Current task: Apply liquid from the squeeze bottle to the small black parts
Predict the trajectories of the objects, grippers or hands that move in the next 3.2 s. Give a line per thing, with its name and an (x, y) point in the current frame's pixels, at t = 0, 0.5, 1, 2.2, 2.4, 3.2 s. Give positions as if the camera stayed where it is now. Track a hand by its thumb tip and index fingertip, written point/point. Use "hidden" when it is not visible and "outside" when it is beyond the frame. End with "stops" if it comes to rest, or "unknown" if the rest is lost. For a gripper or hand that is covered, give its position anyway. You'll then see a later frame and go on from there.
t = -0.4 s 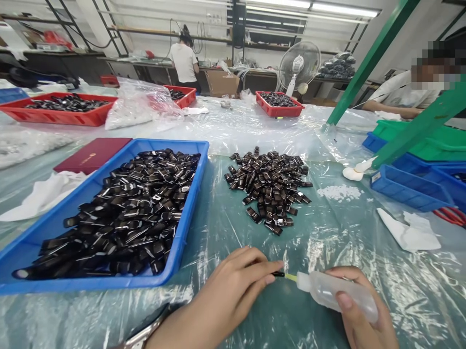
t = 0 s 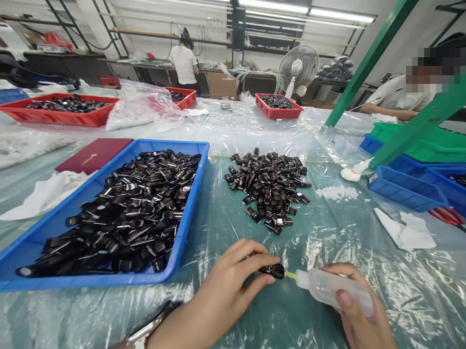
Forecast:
translucent squeeze bottle with yellow nozzle: (335, 290) (335, 290) (333, 292) (334, 238) stops
small black plastic part: (272, 270) (272, 272) (274, 275) (256, 243) (261, 245) (264, 253)
left hand: (270, 274)/(283, 263) (272, 277)/(283, 267) (270, 275)/(286, 268) (253, 245)/(265, 239) (255, 249)/(268, 243) (258, 256)/(272, 249)
right hand: (336, 280)/(326, 276) (337, 279)/(326, 278) (337, 281)/(327, 280) (325, 242)/(330, 231) (329, 253)/(348, 241) (283, 260)/(277, 269)

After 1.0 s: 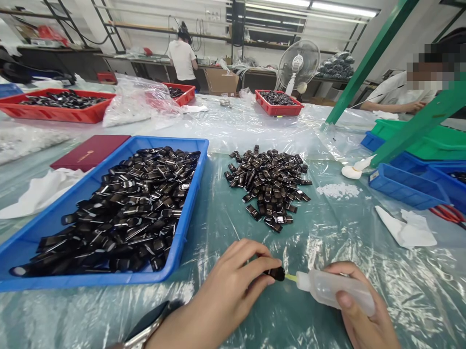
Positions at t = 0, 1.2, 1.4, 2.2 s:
translucent squeeze bottle with yellow nozzle: (336, 291) (336, 237) stops
small black plastic part: (275, 273) (256, 242) (261, 244) (264, 252)
left hand: (270, 273)/(287, 267) (253, 244)/(265, 237) (256, 248)/(268, 242) (259, 255)/(273, 248)
right hand: (339, 280)/(328, 278) (326, 240)/(331, 229) (330, 252)/(349, 239) (283, 258)/(278, 268)

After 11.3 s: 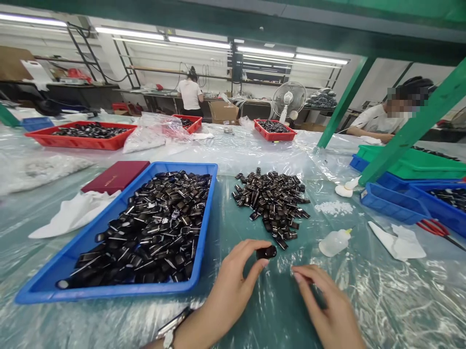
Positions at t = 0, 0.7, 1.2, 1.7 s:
small black plastic part: (267, 252) (281, 271) (286, 277) hidden
left hand: (265, 258)/(272, 248) (279, 278)/(287, 262) (280, 282)/(290, 268) (215, 228)/(223, 206)
right hand: (300, 278)/(290, 269) (302, 272)/(298, 276) (302, 283)/(289, 275) unknown

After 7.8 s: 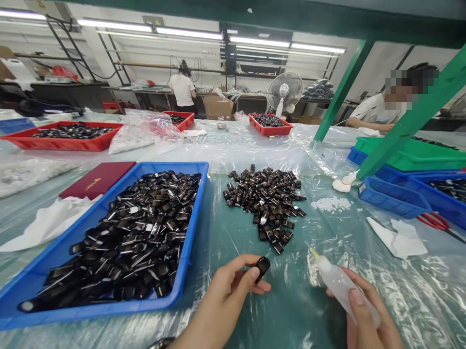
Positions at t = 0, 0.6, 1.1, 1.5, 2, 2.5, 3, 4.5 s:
small black plastic part: (261, 269) (259, 267) (248, 254) (263, 271) (263, 276) (265, 279) (270, 281) (269, 280)
left hand: (260, 264)/(265, 267) (263, 263)/(264, 262) (254, 257)/(259, 251) (266, 275)/(275, 265) (264, 276)/(275, 276) (262, 283)/(275, 278) (262, 283)/(274, 278) (261, 280)/(272, 274)

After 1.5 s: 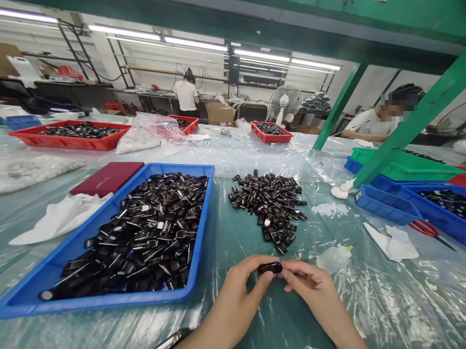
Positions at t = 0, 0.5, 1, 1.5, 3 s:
small black plastic part: (270, 268) (270, 272) (271, 275) (275, 278) (276, 274)
left hand: (273, 270)/(281, 261) (272, 272)/(281, 272) (269, 279)/(281, 274) (268, 279)/(280, 275) (269, 274)/(279, 269)
right hand: (283, 267)/(277, 267) (284, 271)/(275, 265) (284, 275)/(277, 268) (284, 278)/(278, 275) (289, 281)/(286, 289)

